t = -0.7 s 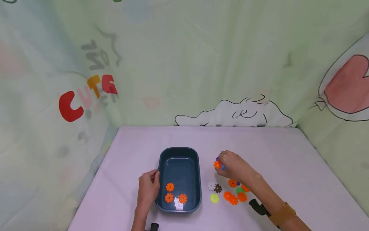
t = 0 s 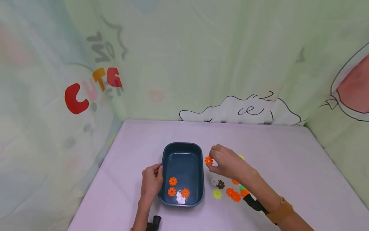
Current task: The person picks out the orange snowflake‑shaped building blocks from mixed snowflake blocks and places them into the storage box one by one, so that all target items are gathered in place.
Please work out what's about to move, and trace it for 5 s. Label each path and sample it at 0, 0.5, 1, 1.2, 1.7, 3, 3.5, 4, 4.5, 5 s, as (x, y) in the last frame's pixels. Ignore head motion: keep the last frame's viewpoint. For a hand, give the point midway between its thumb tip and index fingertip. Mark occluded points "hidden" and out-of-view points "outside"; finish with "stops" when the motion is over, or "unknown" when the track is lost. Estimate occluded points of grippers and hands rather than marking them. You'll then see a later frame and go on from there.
orange snowflake block: (209, 160) (202, 163) (195, 169) (193, 171) (190, 173) (188, 178) (188, 180) stops
right hand: (219, 163) (211, 165) (204, 171) (202, 173) (199, 174) (197, 180) (197, 181) stops

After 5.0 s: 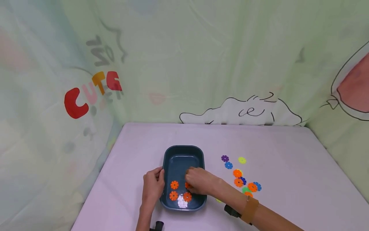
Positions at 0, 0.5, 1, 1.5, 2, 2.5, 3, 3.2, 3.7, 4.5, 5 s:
right hand: (197, 187) (196, 186) (195, 185) (209, 165) (243, 175) (245, 177) (245, 176) (244, 176) (245, 176) stops

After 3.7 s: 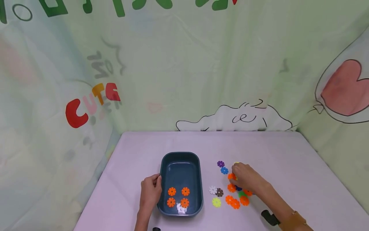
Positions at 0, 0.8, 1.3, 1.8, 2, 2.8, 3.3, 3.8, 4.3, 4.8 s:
orange snowflake block: (232, 177) (233, 178) (233, 178) (232, 176) (231, 174) (204, 167) (190, 166) (180, 169) (174, 175) (172, 179)
right hand: (240, 179) (241, 181) (242, 181) (241, 178) (239, 177) (215, 169) (201, 169) (190, 171) (184, 175) (182, 180)

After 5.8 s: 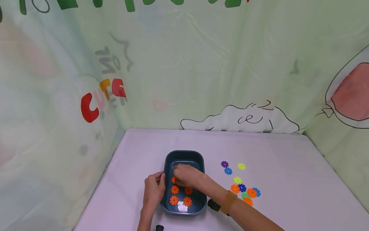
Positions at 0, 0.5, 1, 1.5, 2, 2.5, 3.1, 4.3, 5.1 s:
right hand: (183, 181) (182, 181) (183, 181) (187, 176) (206, 166) (220, 161) (238, 175) (241, 190) (242, 191)

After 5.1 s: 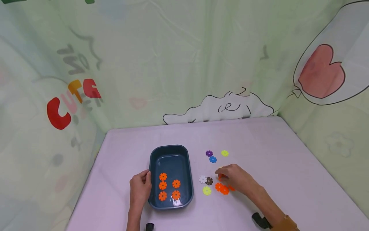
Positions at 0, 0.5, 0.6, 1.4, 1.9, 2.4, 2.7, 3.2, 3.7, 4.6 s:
orange snowflake block: (221, 176) (213, 171) (209, 169) (184, 159) (173, 163) (171, 168) (172, 171) stops
right hand: (226, 178) (220, 172) (217, 171) (194, 158) (184, 161) (181, 169) (179, 171) (179, 173) (178, 175) (181, 171)

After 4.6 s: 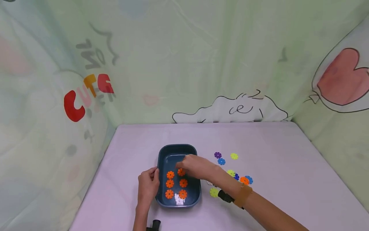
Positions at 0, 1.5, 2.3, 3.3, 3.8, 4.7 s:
orange snowflake block: (232, 193) (232, 193) (232, 193) (232, 193) (232, 195) (218, 173)
right hand: (189, 171) (238, 183) (240, 193) (241, 196) (241, 198) (229, 176)

